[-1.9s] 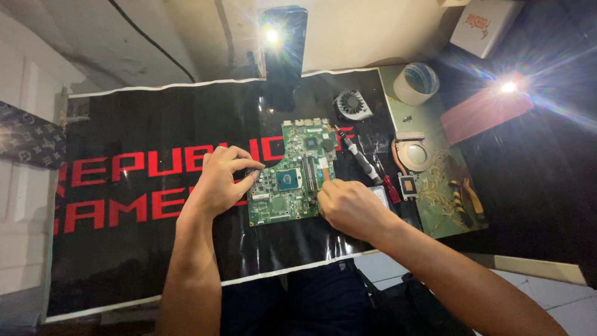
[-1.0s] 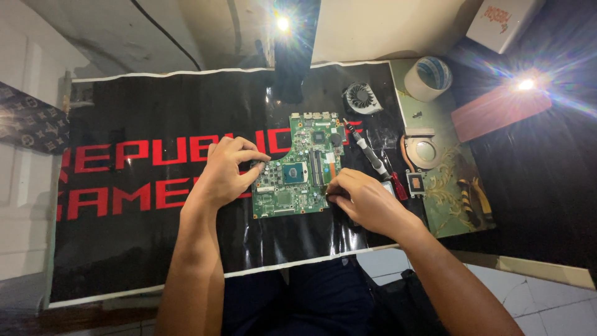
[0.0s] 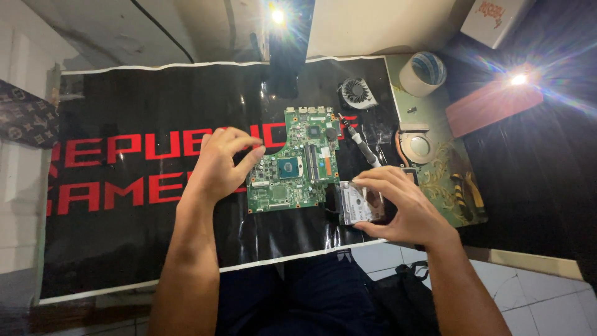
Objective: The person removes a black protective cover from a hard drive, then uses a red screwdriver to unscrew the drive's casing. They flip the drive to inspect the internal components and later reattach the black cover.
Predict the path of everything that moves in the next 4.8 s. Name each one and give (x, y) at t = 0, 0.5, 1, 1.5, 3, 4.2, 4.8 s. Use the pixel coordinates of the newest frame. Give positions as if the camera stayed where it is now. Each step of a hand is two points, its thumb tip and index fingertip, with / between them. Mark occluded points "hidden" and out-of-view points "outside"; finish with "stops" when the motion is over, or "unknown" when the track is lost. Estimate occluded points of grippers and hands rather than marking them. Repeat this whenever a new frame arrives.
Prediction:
2.5-inch laptop hard drive: (361, 203) (301, 170) (288, 165) (296, 169) (290, 168) (283, 158) (281, 160)
black protective drive cover: hidden (299, 172) (288, 165) (296, 169) (290, 168) (283, 158) (281, 160)
small black drive connector cable: (331, 200) (332, 128) (334, 149) (340, 148) (330, 154) (444, 163) (442, 171)
left hand: (263, 152)/(261, 147) (302, 211)/(295, 138) (291, 185)/(287, 138) (293, 190)/(295, 143) (292, 192)/(291, 145) (292, 182)/(281, 131) (291, 183)/(281, 135)
right hand: (355, 225)/(354, 182) (300, 196)/(301, 143) (313, 165)/(314, 158) (318, 154)/(323, 159) (315, 164)/(315, 162) (443, 169)/(445, 162) (441, 175)/(440, 169)

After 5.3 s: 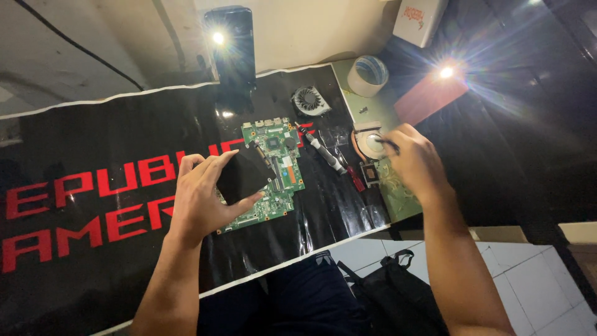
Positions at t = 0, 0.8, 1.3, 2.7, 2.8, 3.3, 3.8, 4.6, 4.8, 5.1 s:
2.5-inch laptop hard drive: (243, 175) (243, 174) (244, 175) (234, 173) (232, 172) (247, 176) (243, 180) (248, 185) stops
small black drive connector cable: (386, 143) (309, 107) (345, 104) stops
left hand: (256, 197)/(236, 151) (253, 197)/(232, 149) (258, 202)/(237, 151) (262, 197)/(226, 143) (259, 191)/(221, 143) (259, 193)/(237, 148) (264, 197)/(234, 151) (268, 201)/(245, 165) stops
right hand: (383, 147)/(383, 143) (317, 122)/(315, 113) (275, 170)/(260, 139) (250, 198)/(256, 134) (259, 189)/(258, 144) (264, 199)/(266, 185) (264, 185)/(267, 185) (272, 177)/(274, 190) stops

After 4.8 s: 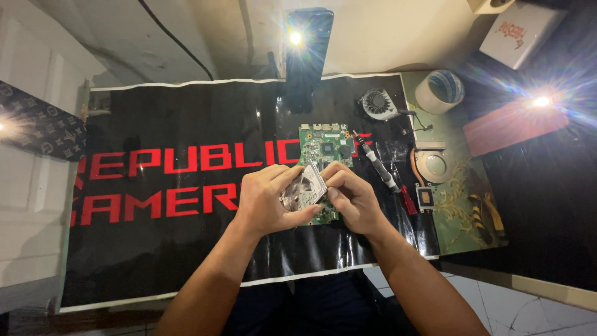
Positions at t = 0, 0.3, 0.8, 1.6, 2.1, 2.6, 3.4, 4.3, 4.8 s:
2.5-inch laptop hard drive: (304, 189) (304, 188) (299, 181) (321, 169) (325, 191) (324, 192) (334, 184) (306, 211) (306, 194)
black protective drive cover: hidden hidden hidden hidden hidden hidden hidden (306, 211) (306, 194)
left hand: (318, 208)/(303, 171) (319, 206)/(303, 167) (318, 198)/(298, 153) (313, 218)/(296, 142) (316, 227)/(312, 163) (313, 224)/(311, 162) (316, 228)/(299, 141) (285, 233)/(316, 169) (300, 229)/(306, 153)
right hand: (330, 186)/(329, 198) (330, 186)/(324, 197) (331, 187)/(329, 195) (349, 179)/(351, 183) (353, 206)/(353, 209) (352, 204)/(353, 206) (347, 210)/(357, 216) (341, 224)/(346, 232) (321, 235)/(354, 193)

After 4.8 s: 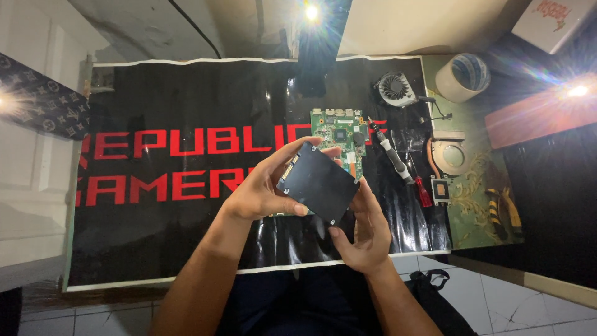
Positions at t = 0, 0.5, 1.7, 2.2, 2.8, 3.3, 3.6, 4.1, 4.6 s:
2.5-inch laptop hard drive: (318, 183) (327, 180) (323, 189) (318, 183) (331, 177) (310, 170) (316, 175) (314, 171) (319, 181)
black protective drive cover: (318, 183) hidden hidden hidden hidden (313, 168) stops
left hand: (312, 219)/(320, 139) (317, 187)/(319, 143) (312, 223)/(323, 159) (318, 224)/(331, 155) (319, 204)/(328, 162) (318, 192)/(324, 142) (322, 200)/(330, 147) (323, 190)/(329, 141) (314, 200)/(332, 148)
right hand: (331, 225)/(368, 183) (331, 204)/(335, 192) (340, 317)/(341, 317) (308, 311)/(310, 304) (352, 201)/(352, 193) (313, 210)/(320, 192) (319, 216)/(324, 196) (326, 199)/(325, 198) (330, 205)/(330, 204)

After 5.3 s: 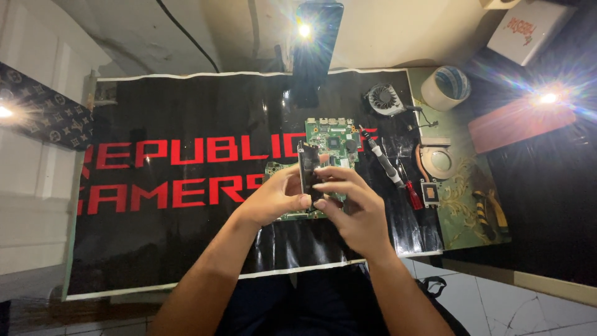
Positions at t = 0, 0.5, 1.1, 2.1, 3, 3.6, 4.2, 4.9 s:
2.5-inch laptop hard drive: (309, 179) (308, 177) (313, 192) (305, 197) (302, 187) (302, 200) (297, 199) (301, 189)
black protective drive cover: (312, 175) (311, 173) (321, 183) (312, 185) (304, 172) (324, 184) (319, 168) (320, 160)
left hand: (313, 201)/(328, 155) (313, 205)/(328, 156) (319, 221)/(339, 176) (309, 208)/(335, 176) (314, 188)/(328, 171) (314, 203)/(334, 183) (271, 158)/(340, 177) (265, 156)/(335, 173)
right hand: (314, 202)/(316, 188) (324, 193)/(322, 196) (348, 179)/(342, 185) (342, 204)/(338, 208) (315, 198)/(314, 193) (332, 191)/(339, 200) (344, 166)/(341, 169) (339, 155)/(334, 163)

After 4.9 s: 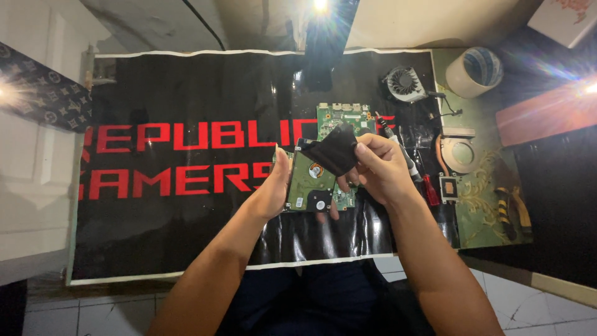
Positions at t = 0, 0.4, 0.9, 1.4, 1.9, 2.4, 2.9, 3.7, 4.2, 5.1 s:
2.5-inch laptop hard drive: (311, 182) (317, 186) (322, 188) (323, 182) (334, 174) (308, 233) (315, 224) (328, 238) (328, 239) (344, 240)
black protective drive cover: (333, 150) (330, 150) (333, 155) (325, 161) (337, 173) (307, 220) (317, 217) (325, 229) (326, 224) (357, 213)
red-handled screwdriver: (430, 189) (430, 189) (430, 189) (430, 189) (430, 189) (429, 205) (459, 186) (366, 259) (362, 240) hidden
left hand: (273, 145)/(349, 165) (290, 152)/(342, 155) (308, 155)/(336, 145) (329, 175)/(327, 148) (345, 193)/(340, 142) (307, 218)/(310, 191) (297, 221)/(305, 184) (330, 262)/(320, 192) (340, 245)/(329, 200) (338, 236)/(336, 204)
right hand: (354, 145)/(348, 154) (356, 144)/(351, 154) (356, 148)/(345, 156) (324, 177)/(329, 175) (343, 173)/(343, 172) (408, 193)/(410, 185) (457, 186)/(463, 181) (337, 248)/(332, 247) (347, 226)/(340, 225) (368, 204)/(367, 204)

